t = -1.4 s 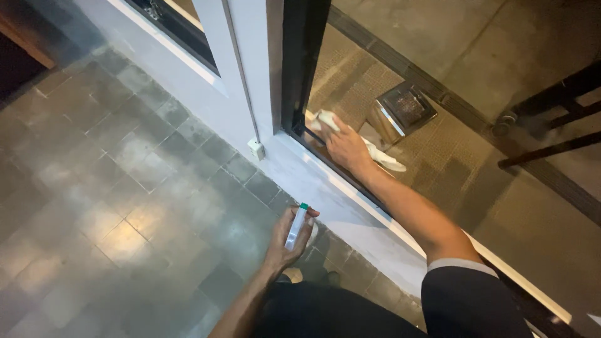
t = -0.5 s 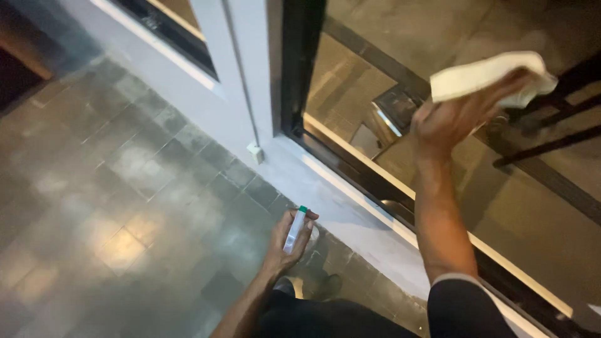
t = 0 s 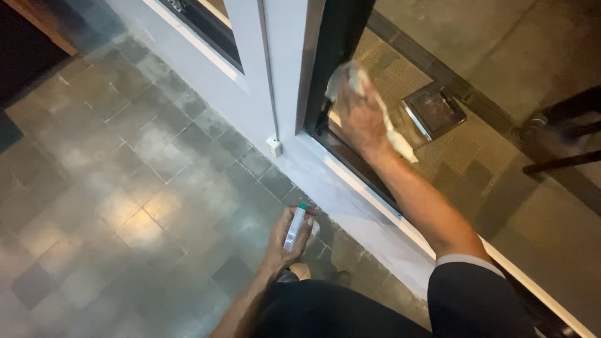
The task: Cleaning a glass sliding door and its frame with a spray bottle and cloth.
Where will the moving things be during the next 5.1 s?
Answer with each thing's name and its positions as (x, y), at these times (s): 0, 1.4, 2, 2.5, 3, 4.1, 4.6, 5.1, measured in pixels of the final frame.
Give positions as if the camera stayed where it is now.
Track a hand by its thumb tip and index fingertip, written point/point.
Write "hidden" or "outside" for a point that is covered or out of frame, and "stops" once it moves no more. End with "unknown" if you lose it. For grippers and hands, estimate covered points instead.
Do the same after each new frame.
clear spray bottle with green nozzle: (300, 228) (439, 291) (351, 241) (323, 228) (417, 269) (379, 243) (328, 231) (430, 269)
pale yellow cleaning cloth: (362, 94) outside (494, 239) (393, 161) outside outside (408, 126) outside
left hand: (310, 222)/(312, 216) (455, 289)/(455, 282) (366, 237)/(366, 231) (337, 225)/(341, 219) (431, 271)/(433, 266) (392, 240)/(394, 234) (341, 226)/(345, 220) (443, 269)/(446, 263)
right hand: (345, 103)/(343, 80) (579, 317)/(592, 314) (468, 218)/(467, 214) (393, 170)/(396, 158) outside (569, 195)/(593, 184) (416, 137)/(408, 116) outside

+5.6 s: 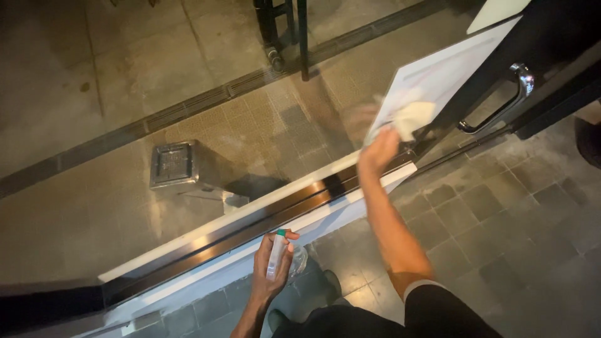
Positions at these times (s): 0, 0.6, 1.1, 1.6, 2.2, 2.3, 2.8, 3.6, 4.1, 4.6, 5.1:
clear spray bottle with green nozzle: (284, 256) (301, 238) (287, 246) (286, 245) (217, 289) (201, 306) outside (208, 322) outside outside outside
pale yellow cleaning cloth: (411, 118) (504, 57) (396, 148) (436, 125) (369, 164) (363, 162) (184, 228) (420, 104) (287, 109) outside (70, 294)
left hand: (290, 246)/(290, 238) (308, 232)/(309, 222) (294, 235)/(292, 227) (292, 233)/(291, 225) (227, 276)/(228, 268) (209, 291)/(209, 283) outside/(163, 335) (213, 307)/(213, 299) outside/(183, 327) outside outside
right hand: (384, 128)/(389, 118) (464, 67)/(474, 47) (380, 151)/(385, 147) (414, 127)/(416, 117) (365, 165)/(366, 155) (353, 166)/(354, 155) (180, 237)/(170, 223) (397, 109)/(414, 99) (263, 134)/(266, 115) outside (86, 281)/(64, 284)

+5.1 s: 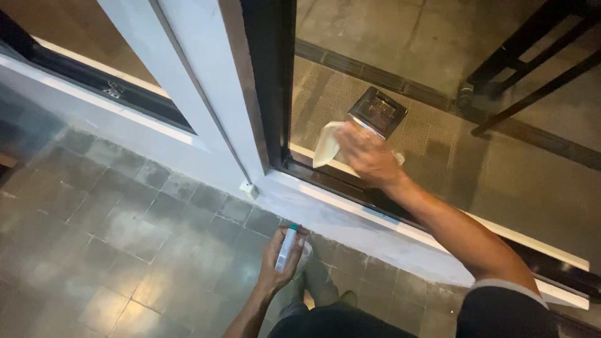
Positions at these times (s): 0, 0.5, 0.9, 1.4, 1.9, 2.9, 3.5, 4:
clear spray bottle with green nozzle: (290, 251) (285, 249) (329, 242) (427, 259) (489, 288) (488, 261) (454, 306) (465, 287)
pale yellow cleaning cloth: (331, 144) (287, 135) (344, 150) (518, 267) (538, 294) (529, 283) (547, 284) (536, 287)
left hand: (301, 240)/(302, 232) (295, 239)/(295, 231) (341, 236)/(341, 228) (444, 256)/(443, 248) (514, 281)/(502, 267) (518, 251)/(508, 241) (483, 280)/(476, 273) (484, 272)/(473, 260)
right hand: (346, 146)/(337, 134) (309, 140)/(298, 123) (368, 159)/(361, 141) (564, 280)/(550, 250) (558, 291)/(547, 278) (561, 295)/(567, 294) outside (595, 294)/outside

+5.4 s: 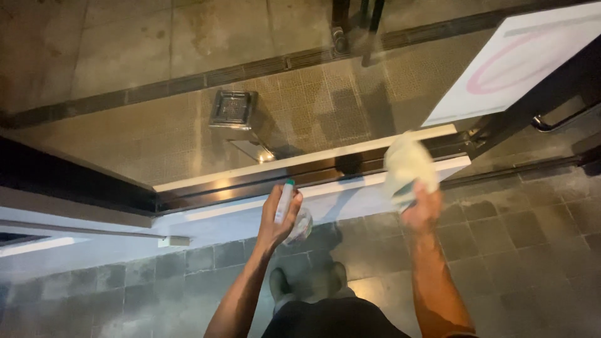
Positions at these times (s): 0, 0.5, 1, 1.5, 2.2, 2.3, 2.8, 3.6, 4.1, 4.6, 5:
clear spray bottle with green nozzle: (291, 212) (229, 223) (208, 224) (239, 212) (279, 200) (277, 201) (296, 200) (245, 223) (217, 250) (218, 259) (197, 266)
pale yellow cleaning cloth: (409, 169) (369, 102) (308, 135) (295, 138) (482, 98) (419, 120) (495, 96) (288, 169) (304, 125) (298, 164) (240, 117)
left hand: (300, 197)/(294, 195) (239, 211)/(238, 207) (218, 215)/(217, 212) (249, 204)/(248, 201) (287, 194)/(286, 193) (286, 191)/(284, 189) (305, 191)/(304, 189) (252, 214)/(251, 213) (223, 239)/(223, 236) (221, 247)/(222, 245) (202, 255)/(204, 253)
right hand: (414, 183)/(414, 164) (335, 119)/(370, 106) (274, 144)/(286, 130) (281, 144)/(293, 137) (446, 114)/(468, 108) (385, 129)/(408, 122) (462, 102)/(493, 93) (284, 175)/(286, 167) (276, 153)/(275, 145) (300, 171)/(300, 168) (211, 157)/(205, 144)

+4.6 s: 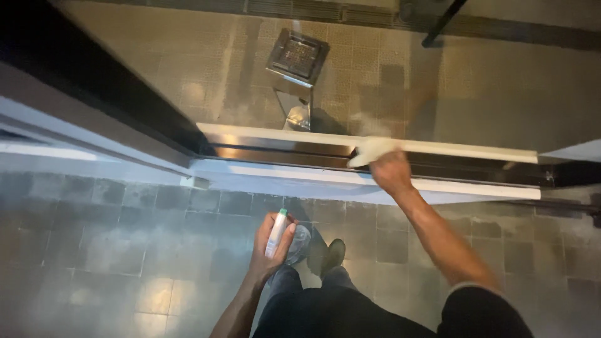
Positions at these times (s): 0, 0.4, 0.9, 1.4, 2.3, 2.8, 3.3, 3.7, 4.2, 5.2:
clear spray bottle with green nozzle: (285, 238) (261, 239) (250, 249) (227, 253) (317, 225) (386, 211) (382, 198) (356, 190) (411, 228) outside
pale yellow cleaning cloth: (373, 150) (347, 84) (322, 151) (289, 55) (371, 162) (437, 153) (599, 159) (437, 166) (461, 237) outside
left hand: (292, 226)/(291, 222) (270, 229)/(269, 226) (254, 236)/(255, 234) (233, 240)/(233, 239) (325, 214)/(322, 212) (397, 202)/(393, 200) (394, 192)/(390, 189) (368, 185)/(366, 182) (429, 225)/(428, 222) outside
right hand: (373, 158)/(372, 154) (293, 118)/(291, 101) (338, 163)/(327, 153) (239, 88)/(246, 63) (386, 174)/(376, 164) (423, 155)/(433, 148) (584, 153)/(599, 149) (432, 169)/(431, 166) (493, 249)/(481, 228) outside

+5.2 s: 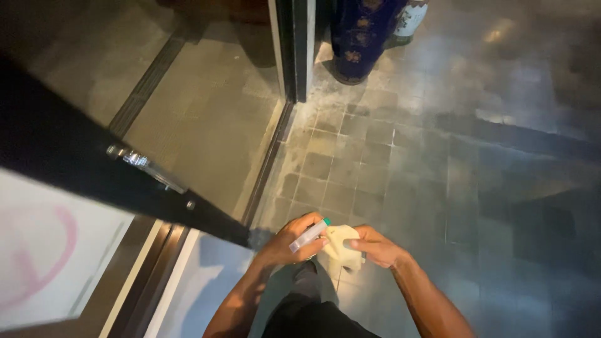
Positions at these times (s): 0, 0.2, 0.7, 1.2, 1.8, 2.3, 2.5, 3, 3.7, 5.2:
clear spray bottle with green nozzle: (309, 238) (323, 186) (375, 96) (457, 47) outside outside outside outside outside outside
pale yellow cleaning cloth: (342, 247) (344, 207) (408, 136) (490, 72) (578, 4) outside outside outside outside outside
left hand: (325, 244)/(323, 233) (334, 190)/(337, 180) (387, 93)/(389, 91) (468, 39)/(463, 40) outside outside outside outside outside outside
right hand: (348, 245)/(335, 242) (346, 210)/(337, 205) (424, 131)/(407, 127) (519, 63)/(493, 63) outside outside outside outside outside outside

